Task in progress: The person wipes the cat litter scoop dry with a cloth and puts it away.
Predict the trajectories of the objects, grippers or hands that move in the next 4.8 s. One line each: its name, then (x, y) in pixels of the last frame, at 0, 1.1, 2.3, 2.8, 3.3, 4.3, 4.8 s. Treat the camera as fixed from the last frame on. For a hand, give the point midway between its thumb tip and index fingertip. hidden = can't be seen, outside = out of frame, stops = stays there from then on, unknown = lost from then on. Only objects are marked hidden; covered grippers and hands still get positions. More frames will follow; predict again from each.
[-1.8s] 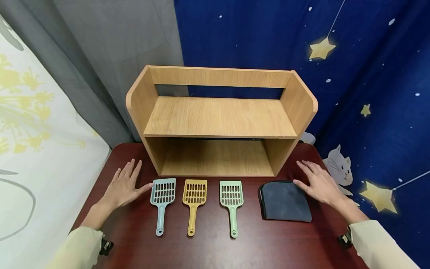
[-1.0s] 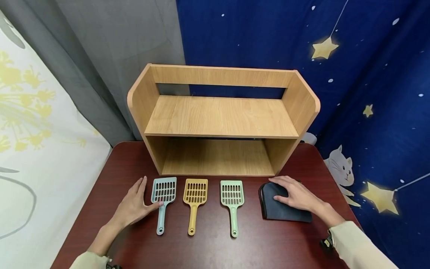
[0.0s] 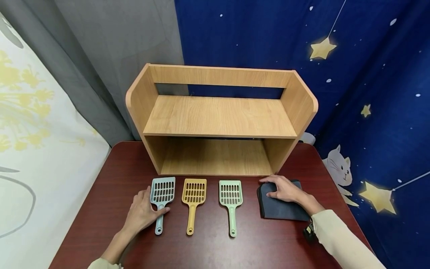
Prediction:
light blue litter scoop: (162, 199) (161, 197) (167, 188) (182, 181) (201, 176) (223, 181) (230, 184)
dark gray folded cloth: (284, 202) (288, 199) (284, 186) (275, 185) (268, 177) (249, 162) (230, 161)
left hand: (153, 198) (150, 204) (151, 196) (166, 186) (185, 179) (206, 181) (214, 183)
right hand: (260, 188) (273, 179) (282, 167) (277, 168) (271, 167) (249, 156) (231, 160)

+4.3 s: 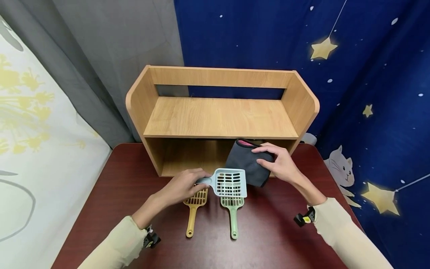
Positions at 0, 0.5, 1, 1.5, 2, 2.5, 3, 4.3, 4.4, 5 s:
light blue litter scoop: (224, 182) (231, 186) (223, 185) (231, 188) (221, 183) (223, 176) (229, 172) (227, 179) (226, 179) (225, 182)
dark gray folded cloth: (250, 163) (231, 163) (244, 169) (233, 164) (250, 171) (251, 171) (240, 183) (254, 172) (254, 172) (257, 172)
left hand: (207, 183) (215, 185) (207, 183) (215, 186) (205, 183) (206, 179) (213, 178) (212, 184) stops
right hand: (250, 157) (232, 161) (242, 164) (231, 163) (250, 162) (257, 160) (249, 165) (265, 159) (266, 160) (253, 166)

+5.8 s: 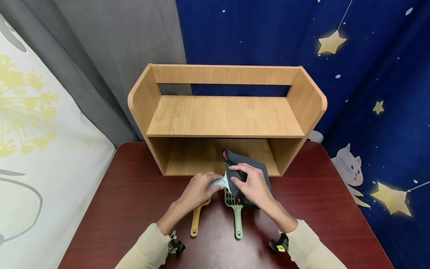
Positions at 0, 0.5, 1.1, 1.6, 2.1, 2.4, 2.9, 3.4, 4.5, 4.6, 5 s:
light blue litter scoop: (225, 182) (227, 180) (230, 178) (225, 173) (224, 167) (226, 166) (226, 165) (224, 166) (225, 169) (224, 167) (222, 150)
dark gray folded cloth: (247, 175) (250, 174) (251, 175) (264, 173) (255, 180) (243, 181) (238, 182) (247, 176) (257, 178) (259, 177) (270, 181)
left hand: (219, 183) (220, 182) (217, 181) (209, 177) (209, 172) (212, 172) (214, 172) (211, 173) (208, 174) (207, 173) (202, 158)
right hand: (227, 174) (230, 173) (241, 167) (263, 164) (257, 172) (241, 177) (238, 177) (247, 172) (260, 174) (264, 174) (274, 178)

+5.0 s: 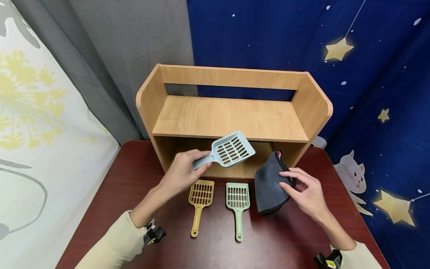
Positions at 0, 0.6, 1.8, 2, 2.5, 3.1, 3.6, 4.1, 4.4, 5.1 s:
light blue litter scoop: (226, 152) (209, 120) (195, 105) (197, 105) stops
dark gray folded cloth: (273, 184) (292, 184) (294, 188) (292, 189) (289, 191) (282, 191) (273, 191) (267, 190) (266, 188) (269, 180)
left hand: (206, 159) (191, 128) (187, 116) (192, 116) (193, 112) (191, 120) (190, 151) (196, 185) (194, 195) (193, 203)
right hand: (277, 181) (297, 179) (297, 182) (296, 184) (293, 184) (287, 184) (278, 183) (274, 181) (272, 177) (270, 173)

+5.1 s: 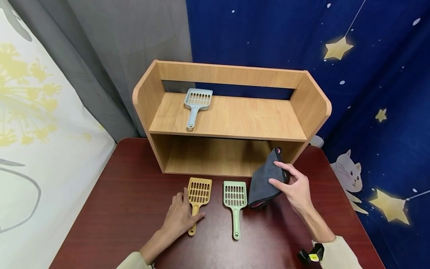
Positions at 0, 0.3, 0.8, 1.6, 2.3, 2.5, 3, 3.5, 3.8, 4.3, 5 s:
yellow litter scoop: (198, 198) (198, 197) (198, 196) (201, 188) (221, 189) (226, 188) (233, 189) (230, 187) (226, 185) (237, 185) (231, 183)
dark gray folded cloth: (267, 179) (266, 178) (264, 178) (268, 179) (260, 172) (254, 170) (241, 167) (244, 168) (250, 169) (235, 162) (256, 169)
left hand: (190, 202) (188, 202) (185, 203) (187, 195) (207, 190) (211, 189) (218, 188) (215, 187) (211, 184) (221, 184) (215, 183)
right hand: (268, 172) (268, 172) (269, 172) (271, 174) (262, 168) (256, 166) (242, 166) (244, 166) (249, 166) (236, 162) (253, 163)

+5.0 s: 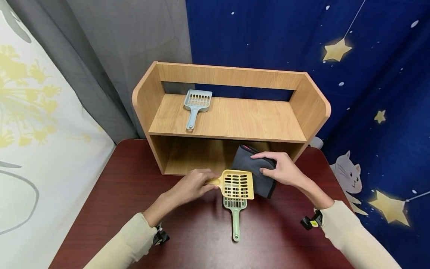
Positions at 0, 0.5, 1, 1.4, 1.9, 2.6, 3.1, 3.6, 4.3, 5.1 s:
yellow litter scoop: (230, 184) (227, 180) (230, 180) (232, 181) (230, 182) (231, 182) (237, 181) (236, 180) (237, 175) (235, 172)
dark gray folded cloth: (255, 170) (264, 171) (263, 175) (252, 177) (247, 181) (248, 182) (259, 178) (268, 175) (262, 176) (257, 178)
left hand: (215, 184) (212, 181) (215, 181) (220, 181) (225, 183) (226, 183) (226, 182) (221, 180) stops
right hand: (253, 164) (267, 161) (260, 163) (243, 170) (234, 172) (236, 173) (249, 170) (265, 165) stops

